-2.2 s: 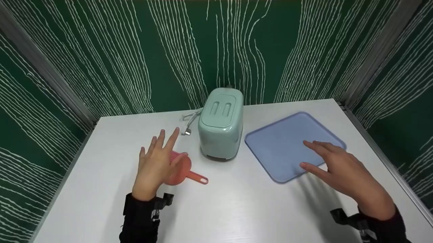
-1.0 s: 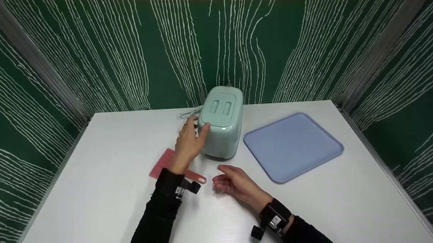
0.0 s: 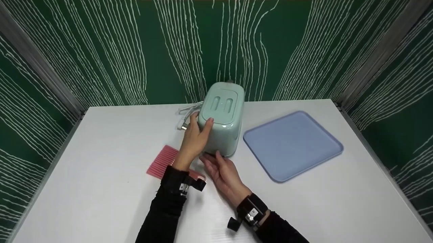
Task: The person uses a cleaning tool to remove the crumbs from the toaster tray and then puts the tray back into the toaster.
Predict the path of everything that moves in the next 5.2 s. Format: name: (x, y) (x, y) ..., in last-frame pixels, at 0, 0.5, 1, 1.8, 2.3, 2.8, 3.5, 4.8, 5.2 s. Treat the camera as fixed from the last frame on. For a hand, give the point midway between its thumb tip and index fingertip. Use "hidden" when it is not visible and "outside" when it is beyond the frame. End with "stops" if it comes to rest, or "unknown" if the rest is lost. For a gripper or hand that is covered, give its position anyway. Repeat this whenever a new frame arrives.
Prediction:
right hand: (223, 151) (223, 153) (223, 153) (222, 157) (224, 156) (223, 157) (223, 157) (223, 160) (223, 161)

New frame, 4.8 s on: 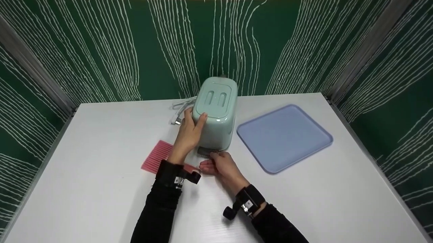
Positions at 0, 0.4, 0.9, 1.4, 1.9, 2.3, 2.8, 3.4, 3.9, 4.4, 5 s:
metal crumb tray with gray handle: (207, 151) (207, 152) (206, 153) (206, 154) (204, 156) (204, 157) stops
right hand: (217, 154) (217, 154) (215, 154) (216, 155) (214, 156) (214, 156) (214, 157) (214, 159) (213, 160) (213, 162) (214, 164)

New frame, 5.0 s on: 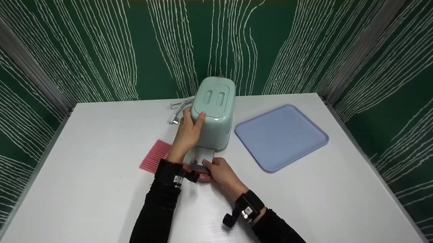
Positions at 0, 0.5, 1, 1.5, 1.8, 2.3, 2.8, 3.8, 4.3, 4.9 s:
metal crumb tray with gray handle: (203, 159) (203, 160) (204, 161) (204, 162) (204, 164) (204, 166) (204, 168) (206, 171) (206, 172) (205, 176)
right hand: (212, 163) (211, 165) (211, 167) (211, 169) (211, 170) (211, 174) (211, 176) (213, 183) (214, 186) (212, 190)

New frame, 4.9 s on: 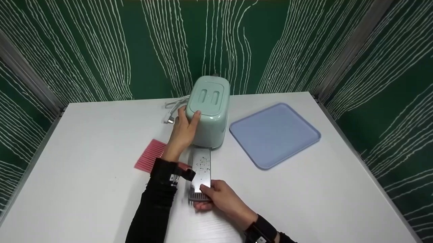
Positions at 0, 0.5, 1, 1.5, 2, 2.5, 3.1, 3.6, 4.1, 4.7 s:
metal crumb tray with gray handle: (201, 174) (204, 173) (211, 171) (221, 163) (232, 154) (241, 146) (246, 140) stops
left hand: (202, 107) (202, 107) (202, 107) (201, 108) (206, 107) (220, 117) (243, 145) (253, 151) (252, 149) (250, 148)
right hand: (207, 187) (210, 188) (217, 187) (226, 178) (237, 168) (244, 160) (250, 153) (250, 153) (248, 154) (258, 149)

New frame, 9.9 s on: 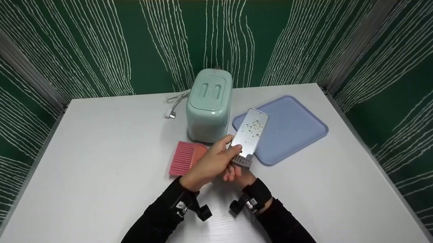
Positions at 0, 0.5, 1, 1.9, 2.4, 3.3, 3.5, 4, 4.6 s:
metal crumb tray with gray handle: (249, 136) (248, 137) (247, 135) (245, 133) (245, 134) (248, 128) (252, 128) (255, 133) (253, 140)
pink and orange hand brush: hidden hidden (210, 143) (257, 142) (268, 132) (297, 115) (297, 112) (287, 116) (276, 123)
left hand: (252, 144) (251, 145) (249, 143) (247, 141) (247, 141) (251, 134) (254, 134) (264, 133) (268, 137)

